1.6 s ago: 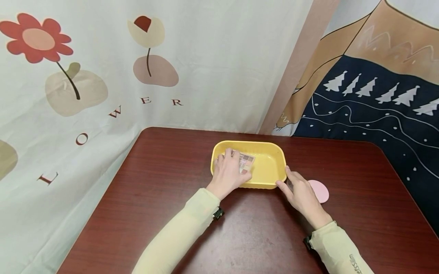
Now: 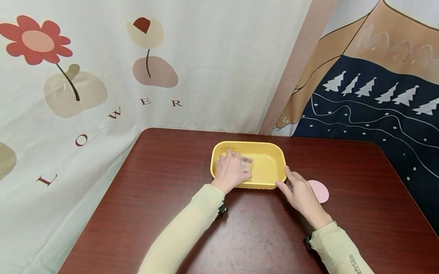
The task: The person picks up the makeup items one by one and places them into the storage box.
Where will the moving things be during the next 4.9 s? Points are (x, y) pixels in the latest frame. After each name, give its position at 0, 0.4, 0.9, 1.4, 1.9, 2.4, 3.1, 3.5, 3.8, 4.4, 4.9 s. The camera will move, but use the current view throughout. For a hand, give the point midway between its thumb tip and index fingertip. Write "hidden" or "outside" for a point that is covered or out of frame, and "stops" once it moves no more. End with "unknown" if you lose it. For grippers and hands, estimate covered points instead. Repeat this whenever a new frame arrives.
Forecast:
left hand: (237, 166) (240, 167) (240, 168) (240, 167) (236, 163) (227, 162) (221, 166) stops
right hand: (276, 175) (277, 174) (276, 174) (277, 174) (277, 174) (277, 174) (277, 175) (277, 174) (277, 175) (283, 177) (292, 185)

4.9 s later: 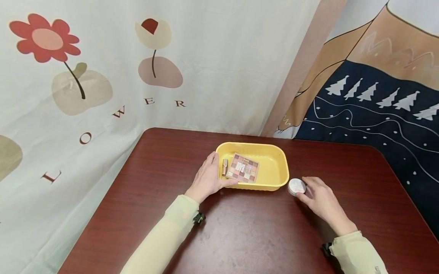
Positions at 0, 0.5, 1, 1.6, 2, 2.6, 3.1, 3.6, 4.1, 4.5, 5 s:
small round jar with silver-white lid: (296, 187) (297, 187) (297, 187) (296, 188) (299, 184) (299, 180) (298, 179) (294, 177) (292, 177) (290, 176) (287, 175)
right hand: (294, 187) (292, 189) (292, 187) (291, 187) (295, 184) (295, 180) (294, 178) (289, 177) (286, 176) (285, 175) (283, 174)

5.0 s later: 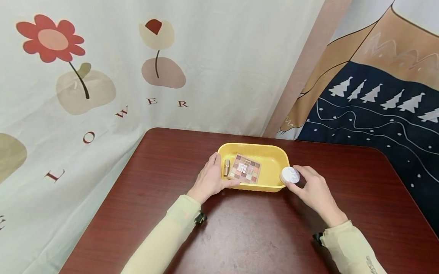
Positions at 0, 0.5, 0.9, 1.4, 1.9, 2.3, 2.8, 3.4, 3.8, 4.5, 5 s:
small round jar with silver-white lid: (289, 176) (287, 174) (285, 174) (281, 174) (278, 174) (275, 173) (272, 173) (269, 173) (268, 174) (266, 176) (265, 176)
right hand: (285, 175) (281, 174) (279, 174) (276, 174) (273, 174) (269, 173) (266, 172) (262, 173) (261, 174) stops

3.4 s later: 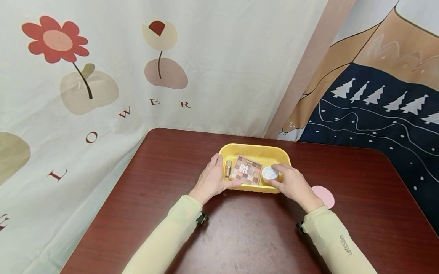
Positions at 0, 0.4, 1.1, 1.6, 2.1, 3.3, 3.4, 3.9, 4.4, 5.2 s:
right hand: (264, 174) (263, 175) (261, 176) (261, 177) (261, 178) (265, 175) (267, 175) (271, 178) (274, 179) (282, 180)

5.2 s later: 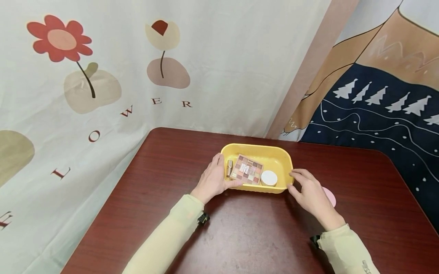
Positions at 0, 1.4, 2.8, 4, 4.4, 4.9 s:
round pink powder puff: (327, 197) hidden (319, 194) (317, 192) (315, 190) (311, 187)
right hand: (284, 180) (295, 184) (313, 194) (311, 193) (308, 190) (304, 187)

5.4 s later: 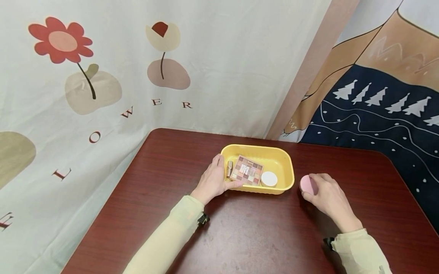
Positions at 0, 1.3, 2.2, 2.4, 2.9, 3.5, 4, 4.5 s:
round pink powder puff: (309, 185) (305, 184) (304, 181) (302, 180) (299, 179) (294, 175) (289, 171) (283, 167)
right hand: (301, 185) (296, 185) (296, 181) (294, 180) (291, 178) (286, 174) (281, 170) (275, 167)

